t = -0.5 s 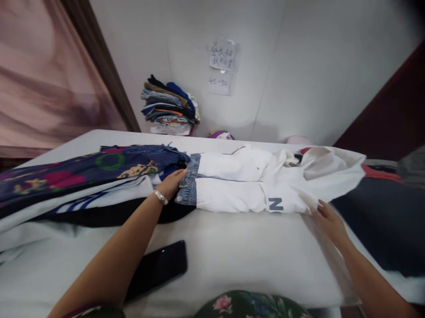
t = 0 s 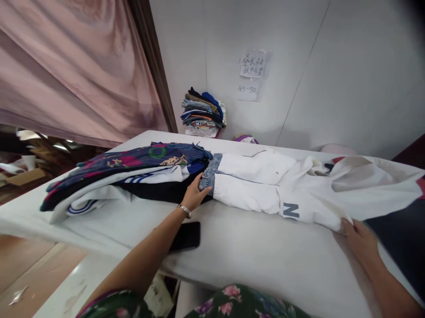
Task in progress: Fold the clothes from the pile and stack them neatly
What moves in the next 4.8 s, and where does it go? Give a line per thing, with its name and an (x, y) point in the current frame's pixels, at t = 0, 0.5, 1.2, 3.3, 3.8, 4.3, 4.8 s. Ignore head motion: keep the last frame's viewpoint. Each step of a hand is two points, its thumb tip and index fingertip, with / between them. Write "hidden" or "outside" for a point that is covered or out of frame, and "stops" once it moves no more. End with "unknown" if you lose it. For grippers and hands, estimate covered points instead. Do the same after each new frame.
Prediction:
white hooded jacket with denim trim: (279, 185) (290, 200) (283, 199) (278, 196) (277, 196) (279, 193) (287, 195)
left hand: (210, 187)/(203, 174) (209, 198)/(203, 185) (206, 194)/(200, 194) (230, 200)/(229, 185) (229, 199)/(230, 186) (241, 198)/(233, 186) (244, 175)/(239, 166)
right hand: (342, 220)/(344, 228) (368, 240)/(366, 240) (355, 236)/(354, 237) (339, 141)/(334, 142) (266, 238)/(256, 223) (346, 229)/(349, 211) (314, 228)/(305, 222)

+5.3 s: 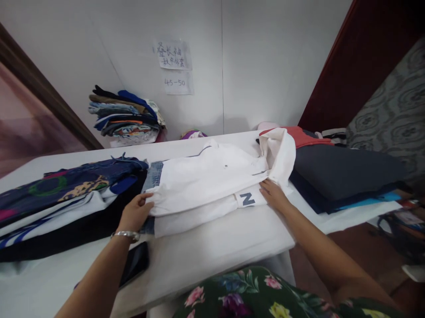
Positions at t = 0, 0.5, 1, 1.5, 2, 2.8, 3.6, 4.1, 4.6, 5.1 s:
white hooded jacket with denim trim: (222, 181) (221, 181) (221, 182) (221, 182) (222, 180) (227, 196) (226, 196) (230, 198) stops
left hand: (153, 200)/(152, 195) (154, 203)/(154, 196) (154, 202)/(152, 197) (169, 229)/(182, 208) (165, 223)/(182, 206) (197, 223)/(193, 203) (198, 211)/(194, 198) (198, 212)/(193, 198) stops
right hand: (261, 189)/(256, 185) (271, 185)/(266, 176) (259, 196)/(257, 186) (275, 202)/(262, 188) (281, 191)/(268, 186) (249, 219)/(238, 204) (231, 209)/(225, 199) (270, 170)/(270, 164) (231, 151)/(230, 146) (217, 153)/(221, 143)

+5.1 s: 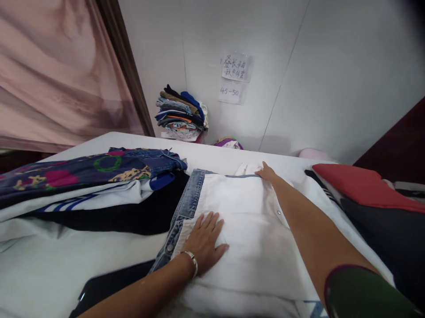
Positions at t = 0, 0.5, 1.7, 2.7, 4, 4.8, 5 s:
left hand: (226, 246)/(224, 222) (227, 246)/(223, 222) (227, 242)/(223, 220) (215, 238)/(211, 219) stops
right hand: (257, 173)/(263, 162) (273, 156)/(272, 158) (287, 262)/(282, 237) (295, 282)/(288, 254) (285, 258)/(282, 234) (304, 264)/(301, 241) (305, 265)/(301, 241)

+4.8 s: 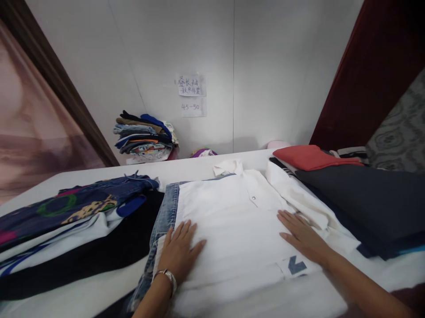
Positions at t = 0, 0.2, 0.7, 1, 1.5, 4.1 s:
left hand: (202, 242)/(196, 226) (202, 241)/(196, 225) (201, 239)/(195, 224) (200, 239)/(195, 225) (206, 246)/(200, 228) (204, 253)/(201, 232)
right hand: (282, 235)/(277, 217) (282, 235)/(276, 217) (246, 244)/(239, 222) (247, 244)/(239, 223) (247, 243)/(240, 224) (240, 159)/(242, 157)

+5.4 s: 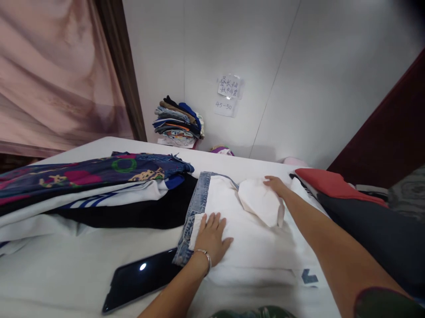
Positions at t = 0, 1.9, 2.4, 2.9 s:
white hooded jacket with denim trim: (259, 225) (281, 236) (278, 237) (268, 237)
left hand: (232, 237)/(226, 220) (221, 210)/(221, 207) (229, 219)/(223, 217) (220, 205)/(218, 196)
right hand: (263, 177)/(263, 173) (401, 254)/outside (343, 264)/(333, 238) (302, 197)/(304, 195)

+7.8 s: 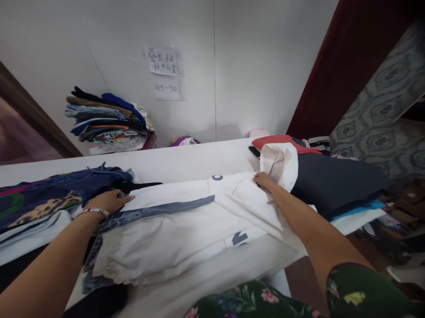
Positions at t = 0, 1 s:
left hand: (133, 193)/(123, 194) (153, 210)/(163, 202)
right hand: (255, 179)/(254, 181) (267, 231)/(260, 214)

